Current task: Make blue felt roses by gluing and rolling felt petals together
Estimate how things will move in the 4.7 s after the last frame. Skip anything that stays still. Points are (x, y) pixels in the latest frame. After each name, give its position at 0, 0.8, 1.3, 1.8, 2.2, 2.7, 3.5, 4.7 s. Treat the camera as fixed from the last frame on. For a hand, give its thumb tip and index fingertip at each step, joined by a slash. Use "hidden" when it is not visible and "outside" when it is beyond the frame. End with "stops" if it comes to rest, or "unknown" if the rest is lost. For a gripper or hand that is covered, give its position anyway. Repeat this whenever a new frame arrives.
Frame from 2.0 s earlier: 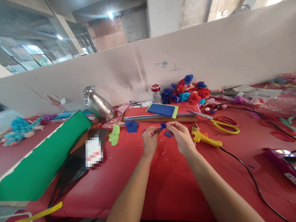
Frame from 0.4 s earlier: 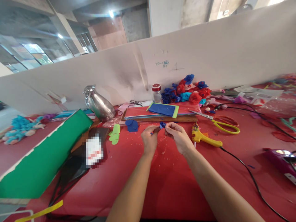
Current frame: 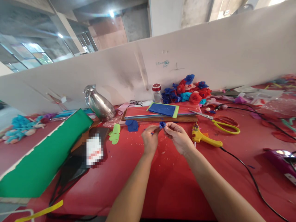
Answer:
left hand: (159, 128)/(162, 128) (162, 129)/(164, 130) (163, 131)/(165, 132) (163, 131)/(166, 133) (163, 131)/(167, 134) (163, 131)/(166, 133) (162, 127)/(162, 130) (164, 130)/(163, 127)
right hand: (164, 127)/(166, 129) (167, 125)/(169, 128) (169, 125)/(169, 128) (168, 127)/(168, 127) (168, 126)/(168, 128) (170, 124)/(170, 126) (171, 120)/(175, 129) (170, 129)/(168, 130)

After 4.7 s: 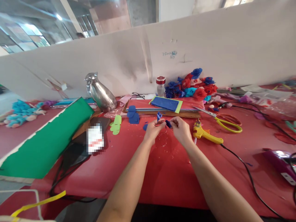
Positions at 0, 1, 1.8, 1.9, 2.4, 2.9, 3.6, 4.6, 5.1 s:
blue felt rosebud on a stem: (159, 117) (159, 118) (157, 118) (153, 116) (155, 117) (166, 122) (170, 127) (172, 128) (173, 128)
blue felt petal: (169, 125) (168, 120) (171, 119) (171, 119) (167, 121) (173, 131) (172, 136) stops
blue felt petal: hidden hidden (163, 123) (159, 127) (156, 123) (154, 119) stops
yellow hot glue gun: (203, 133) (203, 133) (203, 133) (203, 133) (203, 133) (201, 133) (198, 137) (193, 134) (195, 133)
left hand: (166, 124)/(164, 121) (167, 122)/(165, 122) (162, 123)/(161, 120) (159, 123)/(157, 118) (168, 122)/(165, 124) (171, 131)/(170, 134) (169, 135)/(168, 139) (170, 138)/(168, 138) (170, 138)/(169, 137)
right hand: (171, 123)/(170, 124) (169, 120)/(171, 119) (173, 117)/(173, 119) (173, 117)/(174, 119) (170, 119)/(170, 121) (207, 139)/(203, 129) (192, 144)/(197, 148) (186, 140)/(196, 146) (189, 137)/(195, 142)

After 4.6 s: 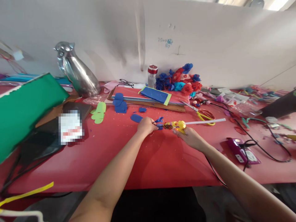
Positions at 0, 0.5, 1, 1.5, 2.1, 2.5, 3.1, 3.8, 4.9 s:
blue felt rosebud on a stem: (160, 120) (160, 120) (153, 110) (161, 116) (159, 109) (149, 101) (156, 106) (161, 109) (162, 110)
blue felt petal: (160, 126) (161, 127) (157, 118) (163, 123) (167, 118) (208, 16) (164, 108) stops
yellow hot glue gun: (179, 126) (179, 125) (182, 120) (186, 125) stops
left hand: (157, 129)/(155, 129) (157, 129)/(156, 128) (156, 120)/(153, 117) (160, 125)/(157, 115) (161, 119)/(156, 113) (150, 106)/(148, 109) (157, 112)/(155, 116) (161, 115)/(158, 118) (161, 116)/(157, 114)
right hand: (172, 131)/(180, 136) (174, 128)/(179, 133) (178, 120)/(173, 113) (161, 119)/(159, 120) (165, 113)/(167, 113) (210, 15)/(209, 24) (169, 106)/(167, 108) stops

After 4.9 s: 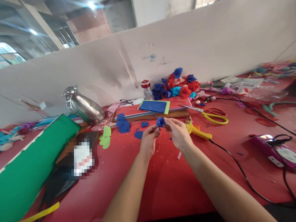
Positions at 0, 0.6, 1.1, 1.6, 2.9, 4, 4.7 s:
blue felt rosebud on a stem: (160, 123) (159, 122) (159, 122) (159, 122) (159, 121) (156, 121) (154, 119)
blue felt petal: (162, 121) (160, 121) (161, 121) (161, 121) (160, 120) (158, 118) (154, 116)
right hand: (164, 118)/(164, 121) (164, 119)/(164, 121) (164, 120)/(164, 122) (164, 120)/(164, 122) (163, 120)/(164, 122) (163, 122)/(162, 122) (156, 126)/(156, 125)

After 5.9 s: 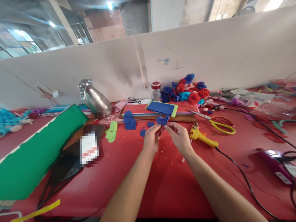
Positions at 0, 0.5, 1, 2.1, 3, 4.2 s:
left hand: (161, 124)/(160, 126) (164, 128)/(161, 125) stops
right hand: (165, 126)/(164, 127) (167, 126)/(163, 127) (166, 128)/(162, 128) (172, 121)/(170, 124) (174, 120)/(173, 124) (167, 126)/(166, 124)

